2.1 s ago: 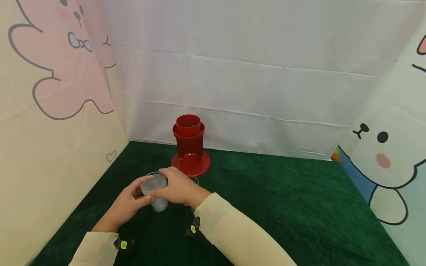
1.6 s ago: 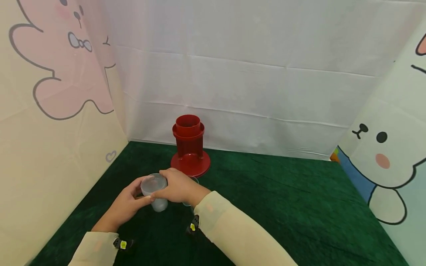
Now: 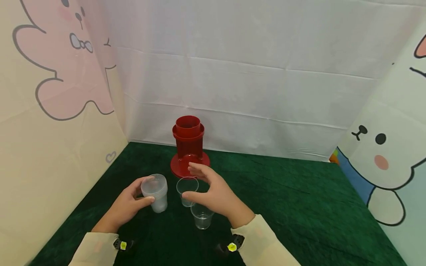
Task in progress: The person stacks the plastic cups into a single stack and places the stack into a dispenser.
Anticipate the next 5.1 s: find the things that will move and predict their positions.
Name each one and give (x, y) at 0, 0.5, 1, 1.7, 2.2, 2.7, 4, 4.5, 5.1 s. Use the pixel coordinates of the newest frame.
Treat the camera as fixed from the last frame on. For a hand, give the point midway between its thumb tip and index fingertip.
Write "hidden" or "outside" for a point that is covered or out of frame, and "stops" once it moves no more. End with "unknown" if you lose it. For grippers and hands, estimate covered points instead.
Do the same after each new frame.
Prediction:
clear plastic cup: (202, 215) (202, 215) (202, 215) (202, 215) (202, 215) (205, 211) (220, 187) (215, 174) (195, 168)
right hand: (184, 177) (205, 182) (208, 191) (204, 198) (202, 202) (200, 204) (217, 180) (211, 168) (191, 163)

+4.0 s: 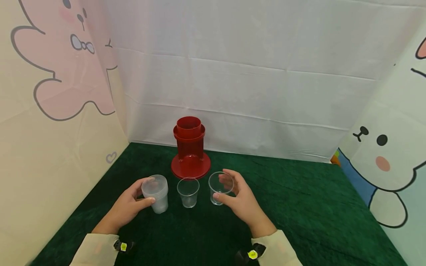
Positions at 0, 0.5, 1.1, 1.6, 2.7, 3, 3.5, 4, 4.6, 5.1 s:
clear plastic cup: (220, 188) (215, 174) (195, 168) (186, 165) (156, 167) (152, 169) (153, 173) (155, 177) (155, 184) (155, 187)
right hand: (217, 180) (211, 168) (191, 163) (182, 157) (151, 161) (147, 162) (148, 167) (150, 171) (151, 179) (154, 181)

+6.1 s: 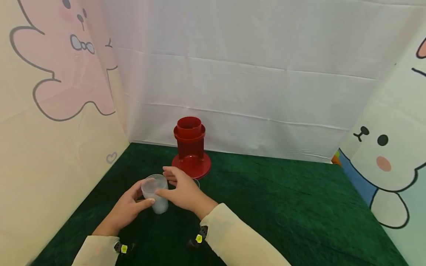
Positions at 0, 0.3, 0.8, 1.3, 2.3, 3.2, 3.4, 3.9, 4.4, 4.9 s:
clear plastic cup: (192, 188) (192, 188) (192, 188) (192, 188) (192, 188) (189, 190) (186, 191) (188, 187) (187, 183) (182, 174)
right hand: (158, 179) (170, 177) (190, 174) (191, 172) (186, 184) (185, 185) (184, 187) (183, 184) (184, 179) (181, 171)

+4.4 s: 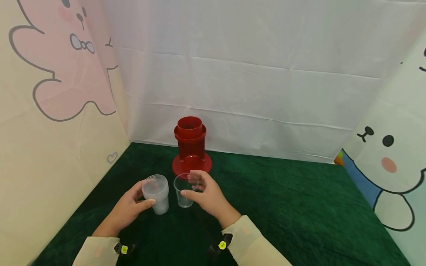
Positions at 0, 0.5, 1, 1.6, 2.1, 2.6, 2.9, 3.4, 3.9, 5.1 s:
clear plastic cup: (186, 190) (183, 181) (172, 176) (163, 173) (154, 171) (153, 172) (155, 175) (156, 184) (156, 188) hidden
right hand: (185, 180) (181, 172) (170, 167) (159, 164) (152, 163) (151, 164) (153, 167) (154, 177) (154, 183) (155, 181)

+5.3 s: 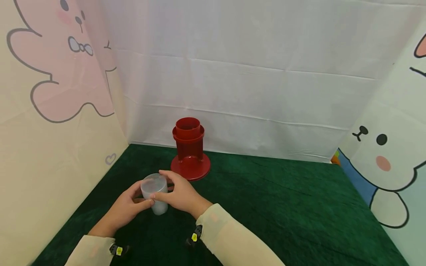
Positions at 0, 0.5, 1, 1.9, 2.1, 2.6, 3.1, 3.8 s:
stack of translucent plastic cups: (156, 194) (156, 194) (155, 194) (163, 172) (167, 160) (177, 128) (183, 112) (185, 106)
left hand: (152, 188) (153, 188) (146, 186) (156, 166) (160, 152) (171, 118) (177, 102) (179, 96)
right hand: (154, 182) (157, 182) (159, 186) (165, 164) (170, 151) (179, 117) (187, 101) (187, 95)

